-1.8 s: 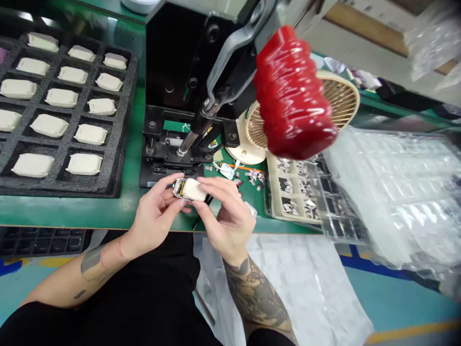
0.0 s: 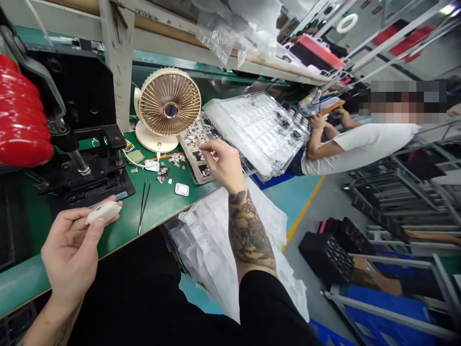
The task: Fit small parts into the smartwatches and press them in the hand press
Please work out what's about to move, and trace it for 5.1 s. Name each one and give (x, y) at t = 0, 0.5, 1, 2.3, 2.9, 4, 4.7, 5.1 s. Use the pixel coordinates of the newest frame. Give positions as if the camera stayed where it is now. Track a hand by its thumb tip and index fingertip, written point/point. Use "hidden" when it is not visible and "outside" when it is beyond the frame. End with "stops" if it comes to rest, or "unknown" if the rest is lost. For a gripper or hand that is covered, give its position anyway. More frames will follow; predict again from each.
cream smartwatch: (104, 212) (105, 219) (110, 219) (94, 210) (100, 214) (93, 215) (99, 219) (86, 225)
press lever with red handle: (18, 115) (18, 115) (18, 115) (18, 115) (18, 115) (18, 115) (113, 109) hidden
left hand: (103, 213)/(95, 214) (110, 214)/(112, 206) (113, 216)/(116, 212) (97, 215)/(88, 196) (105, 215)/(101, 205) (98, 214)/(102, 219) (104, 220)/(107, 198) (96, 232)/(93, 208)
right hand: (202, 152)/(196, 152) (199, 153)/(192, 152) (198, 155)/(190, 151) (124, 200)/(120, 198) (121, 204)/(114, 204) (102, 227)/(82, 213) (31, 161)/outside unknown

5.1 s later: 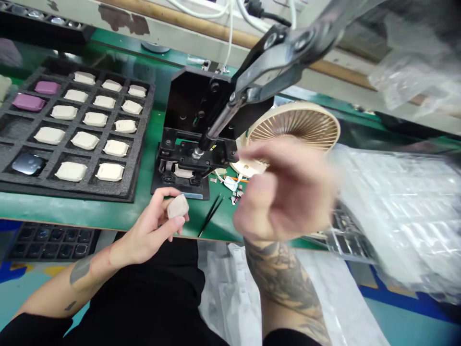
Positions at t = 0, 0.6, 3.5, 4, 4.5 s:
cream smartwatch: (177, 207) (175, 189) outside stops
cream smartwatch: (184, 172) (193, 185) (19, 129) stops
black smartwatch: (28, 163) (28, 163) (28, 163) (29, 165) (122, 187)
black tweezers: (210, 214) hidden hidden hidden (245, 208)
left hand: (183, 217)/(183, 196) (172, 196)/(182, 180) (12, 164)/(2, 144) (17, 169)/(43, 164) (122, 192)/(122, 179)

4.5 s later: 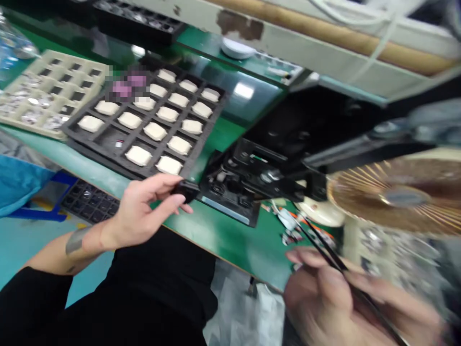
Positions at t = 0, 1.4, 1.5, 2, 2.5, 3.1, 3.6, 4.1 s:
black smartwatch: (186, 189) (93, 157) (98, 164) (98, 175) (96, 170) (110, 177) (114, 186) (90, 129)
black tweezers: (346, 274) (222, 235) (228, 235) stops
left hand: (181, 193)/(184, 180) (101, 158)/(97, 153) (108, 165)/(105, 160) (106, 178)/(103, 171) (102, 170)/(107, 164) (126, 181)/(126, 173) (125, 182)/(130, 180) (100, 140)/(96, 112)
right hand: (320, 271)/(348, 288) (229, 238)/(221, 227) (211, 225)/(203, 216) (125, 145)/(122, 147) (119, 139)/(113, 142) (116, 168)/(114, 166) (125, 198)/(115, 179) (160, 214)/(147, 196)

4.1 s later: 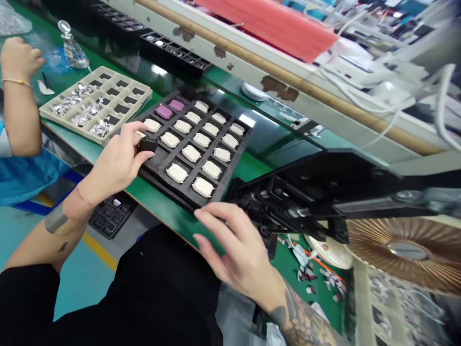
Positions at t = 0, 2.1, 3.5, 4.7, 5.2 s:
cream smartwatch: (138, 137) (102, 133) hidden hidden hidden
cream smartwatch: (152, 125) (123, 112) hidden hidden hidden
black smartwatch: (147, 145) (136, 151) hidden hidden hidden
black foam tray of watches: (189, 140) (156, 121) (282, 125) (269, 127) (273, 134)
cream desk fan: (407, 251) (407, 251) (423, 260) stops
left hand: (151, 155)/(153, 131) (131, 89)/(135, 105) (264, 151)/(254, 147) (243, 130)/(235, 115) (255, 114)/(249, 108)
right hand: (201, 236)/(197, 217) (186, 257)/(188, 228) (436, 260)/outside (285, 282)/(280, 274) (262, 280)/(254, 268)

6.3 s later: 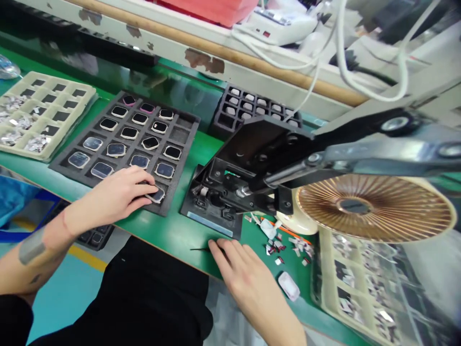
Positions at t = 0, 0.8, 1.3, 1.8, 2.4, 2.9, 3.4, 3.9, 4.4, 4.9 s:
black tweezers: (204, 249) (261, 260) (246, 264) (292, 277) (267, 272) (268, 270) (261, 257) (266, 258) outside (231, 251)
open smartwatch with yellow battery: (172, 152) (172, 152) (167, 148) (203, 230) (225, 243) (226, 243) (228, 248) (224, 236) (222, 238) (226, 247)
left hand: (154, 194)/(159, 192) (149, 169)/(159, 171) (164, 149)/(169, 151) (193, 236)/(206, 200) (230, 249)/(232, 231) (227, 251)/(233, 230) (228, 255)/(236, 234) (229, 240)/(228, 220) (226, 241)/(221, 217) (232, 254)/(224, 240)
right hand: (231, 260)/(209, 245) (233, 249)/(233, 246) (229, 254)/(229, 253) (286, 267)/(283, 263) (247, 256)/(253, 256) (251, 261)/(257, 259) (251, 257)/(255, 254) (256, 251)/(259, 249) outside (254, 264)/(243, 256)

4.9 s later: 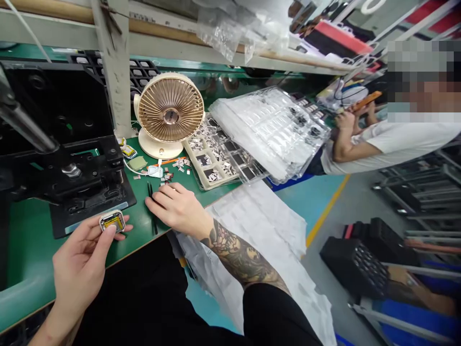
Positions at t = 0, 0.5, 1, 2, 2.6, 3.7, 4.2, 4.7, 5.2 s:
open smartwatch with yellow battery: (112, 222) (116, 223) (118, 222) (126, 227) (115, 235) (109, 227) (111, 223) (114, 222) (115, 220)
left hand: (119, 223)/(116, 215) (120, 224)/(114, 210) (119, 224)/(113, 210) (132, 229)/(136, 224) (124, 233)/(124, 241) (118, 223)/(106, 208) (119, 225)/(108, 205) (121, 225)/(111, 205) (122, 226)/(112, 204)
right hand: (153, 206)/(145, 208) (209, 147)/(199, 147) (202, 142)/(196, 145) (135, 216)/(130, 219) (120, 246)/(116, 230) (196, 225)/(194, 219) (196, 227)/(191, 217) (214, 222)/(208, 216) (204, 208)/(206, 197)

